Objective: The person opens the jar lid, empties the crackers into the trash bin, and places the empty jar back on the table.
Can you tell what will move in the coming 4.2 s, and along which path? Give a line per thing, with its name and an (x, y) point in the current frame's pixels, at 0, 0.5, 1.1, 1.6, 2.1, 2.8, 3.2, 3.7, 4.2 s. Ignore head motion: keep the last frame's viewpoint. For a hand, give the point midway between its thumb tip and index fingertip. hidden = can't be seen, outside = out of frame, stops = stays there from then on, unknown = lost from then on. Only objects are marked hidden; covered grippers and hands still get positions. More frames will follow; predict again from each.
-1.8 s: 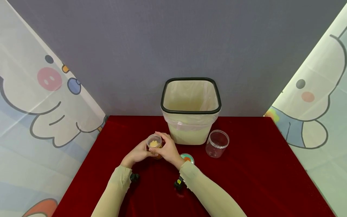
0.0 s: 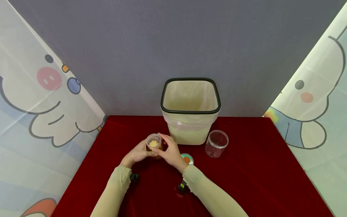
clear round plastic lid: (154, 141) (154, 141) (154, 141) (154, 142) (154, 141) (159, 139) (163, 143) (172, 146) (186, 153)
right hand: (154, 143) (150, 142) (150, 142) (150, 142) (150, 141) (155, 141) (159, 145) (168, 148) (184, 155)

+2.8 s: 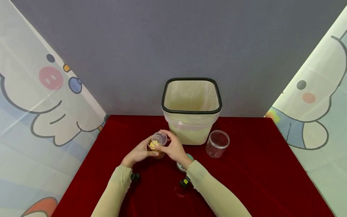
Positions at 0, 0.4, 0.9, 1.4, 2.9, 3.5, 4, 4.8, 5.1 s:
clear round plastic lid: (159, 139) (164, 143) (172, 146) (187, 153) (203, 166) stops
right hand: (156, 140) (160, 145) (169, 148) (185, 155) (202, 167) (204, 165) (204, 163) (223, 130) (224, 120)

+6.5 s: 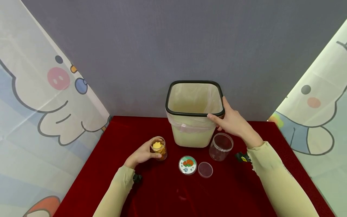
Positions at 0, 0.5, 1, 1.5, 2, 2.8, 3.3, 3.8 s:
small clear plastic jar: (159, 148) (158, 148) (159, 148) (159, 148) (157, 144) (149, 128) (154, 113) (161, 98)
bunch of yellow crackers: (158, 148) (158, 148) (158, 148) (158, 148) (156, 144) (149, 129) (155, 114) (160, 100)
left hand: (161, 150) (161, 150) (160, 150) (160, 149) (158, 144) (151, 126) (157, 111) (162, 97)

